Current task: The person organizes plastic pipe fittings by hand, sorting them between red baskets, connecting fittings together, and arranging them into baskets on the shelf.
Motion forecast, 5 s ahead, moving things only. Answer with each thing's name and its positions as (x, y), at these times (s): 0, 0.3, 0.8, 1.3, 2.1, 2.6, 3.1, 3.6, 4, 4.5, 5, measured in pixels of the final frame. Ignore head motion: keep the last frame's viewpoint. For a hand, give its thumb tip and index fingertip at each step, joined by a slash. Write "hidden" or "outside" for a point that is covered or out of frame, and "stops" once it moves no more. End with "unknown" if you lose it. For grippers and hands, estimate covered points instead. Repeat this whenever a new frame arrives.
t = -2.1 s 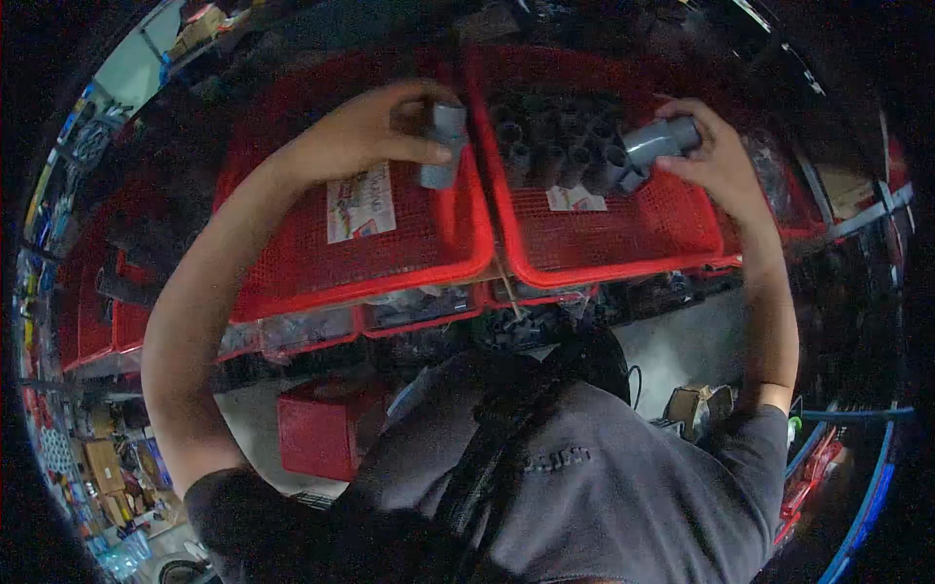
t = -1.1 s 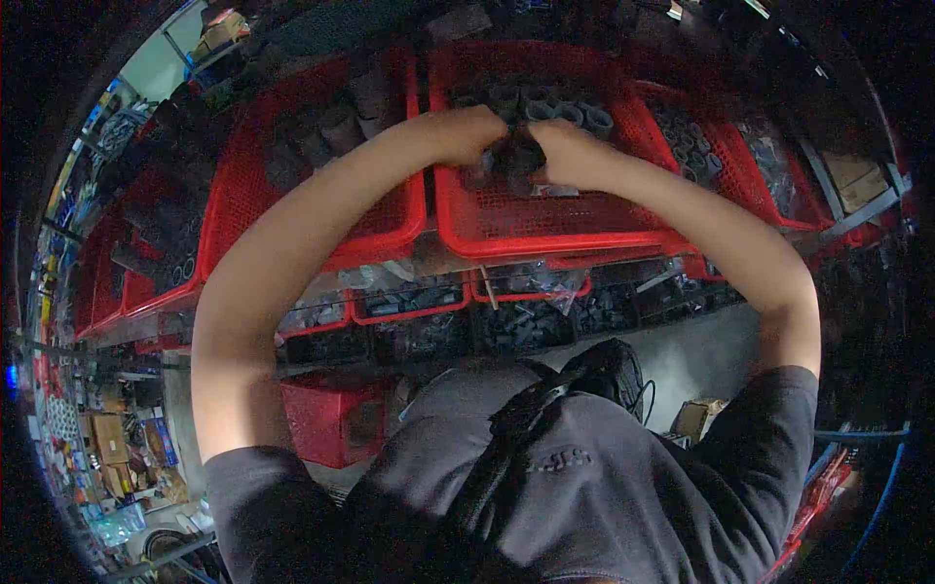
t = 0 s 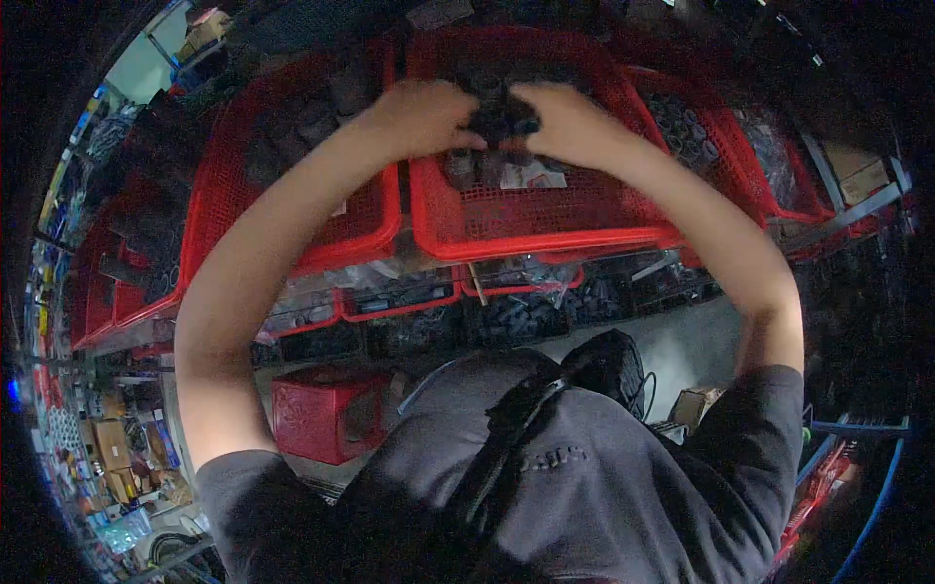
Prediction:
left hand: (471, 145)/(459, 118) (343, 235)/(324, 195) (297, 281)/(288, 284) (398, 243)/(383, 241) (237, 408)/(235, 410) (218, 462)/(216, 464) (228, 463)/(227, 460) (277, 512)/(274, 516) (242, 513)/(243, 516) (159, 469)/(161, 472) (142, 436)/(142, 437)
right hand: (512, 136)/(517, 101) (704, 162)/(712, 149) (711, 259)/(714, 253) (716, 291)/(717, 284) (559, 312)/(559, 282) (441, 337)/(432, 314) (493, 360)/(488, 339) (442, 369)/(431, 359) (335, 404)/(322, 392) (194, 399)/(187, 385) (170, 374)/(163, 360)

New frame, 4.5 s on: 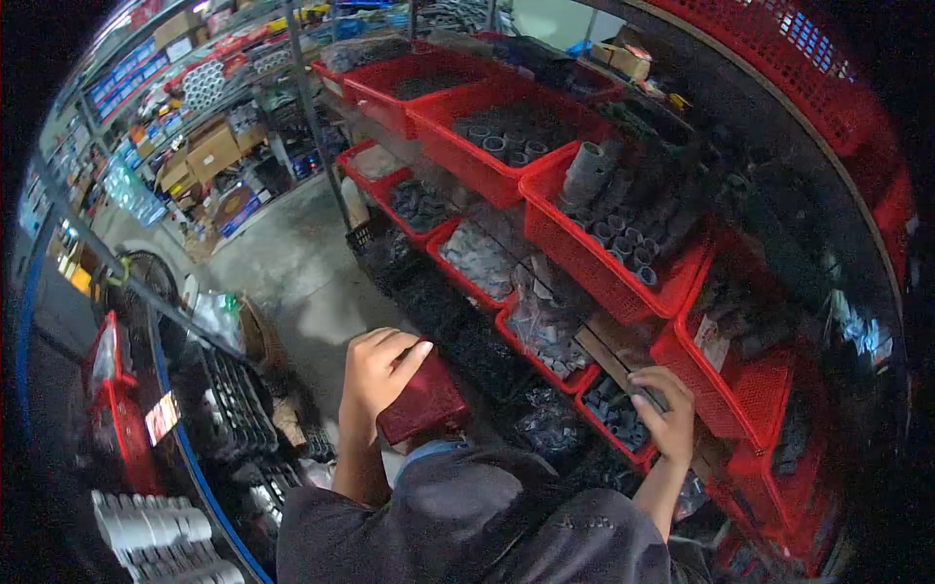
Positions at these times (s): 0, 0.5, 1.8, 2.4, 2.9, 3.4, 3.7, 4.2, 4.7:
left hand: (427, 346)/(416, 347) (428, 283)/(420, 282) (163, 364)/(142, 374) (157, 358)/(138, 373) (260, 252)/(235, 240) (360, 230)/(338, 206) (295, 258)/(276, 242) (325, 272)/(313, 257) (539, 172)/(533, 143)
right hand: (636, 400)/(640, 384) (642, 360)/(645, 342) (599, 255)/(604, 224) (600, 289)/(616, 258) (624, 312)/(639, 281) (632, 314)/(646, 289) (625, 306)/(639, 278) (627, 282)/(639, 254) (658, 232)/(664, 203)

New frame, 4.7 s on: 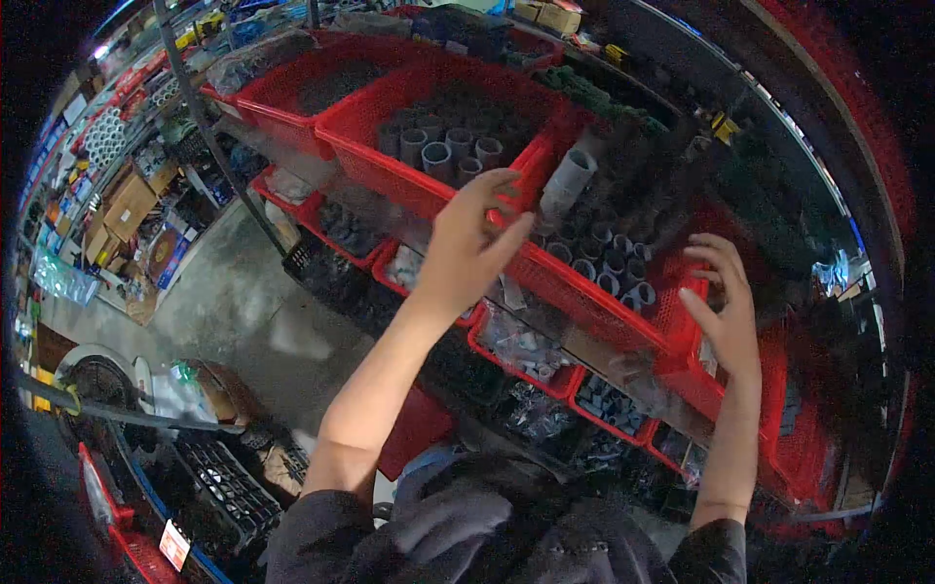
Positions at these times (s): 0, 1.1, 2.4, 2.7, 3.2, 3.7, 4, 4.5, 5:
long gray pipe fitting: (568, 182) (583, 178) (582, 181) (579, 180) (572, 162) (562, 157) (626, 181) (727, 262) (741, 279)
gray pipe reducer fitting: hidden (590, 144) (578, 146) (573, 147) (609, 146) (738, 232) (792, 314) (744, 308) (735, 309)
left hand: (526, 223)/(509, 174) (590, 201)/(571, 175) (584, 206)/(574, 180) (582, 207)/(571, 180) (595, 187)/(582, 170) (585, 173)/(573, 162) (652, 187)/(629, 174) (745, 258)/(729, 251) (761, 277)/(748, 268)
right hand: (686, 291)/(691, 250) (570, 150)/(577, 152) (560, 163)/(560, 161) (566, 168)/(557, 166) (592, 145)/(590, 145) (738, 230)/(726, 222) (802, 305)/(789, 295) (745, 303)/(732, 299) (735, 302)/(718, 300)

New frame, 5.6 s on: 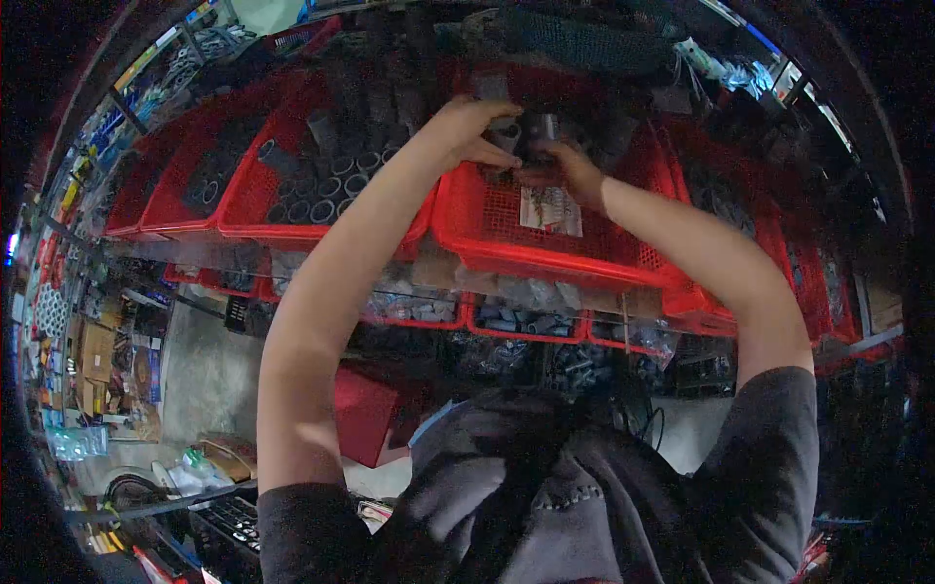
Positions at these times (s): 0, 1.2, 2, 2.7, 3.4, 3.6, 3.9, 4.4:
long gray pipe fitting: (501, 128) (520, 137) (519, 137) (524, 120) (517, 135) stops
dark gray pipe coupling: (618, 134) (618, 134) (618, 134) (618, 121) (617, 108) (609, 138) (590, 158) (579, 165)
left hand: (513, 109)/(506, 110) (540, 122)/(531, 123) (536, 130)/(524, 128) (545, 152)/(547, 125) (533, 130)/(522, 114) (537, 130)/(528, 119) (530, 136)/(524, 122) (525, 143)/(524, 116)
right hand: (534, 140)/(522, 145) (546, 182)/(537, 144) (548, 180)/(539, 150) (538, 106)/(540, 75) (601, 123)/(612, 85) (603, 152)/(604, 116) (589, 168)/(579, 145) (585, 171)/(574, 151)

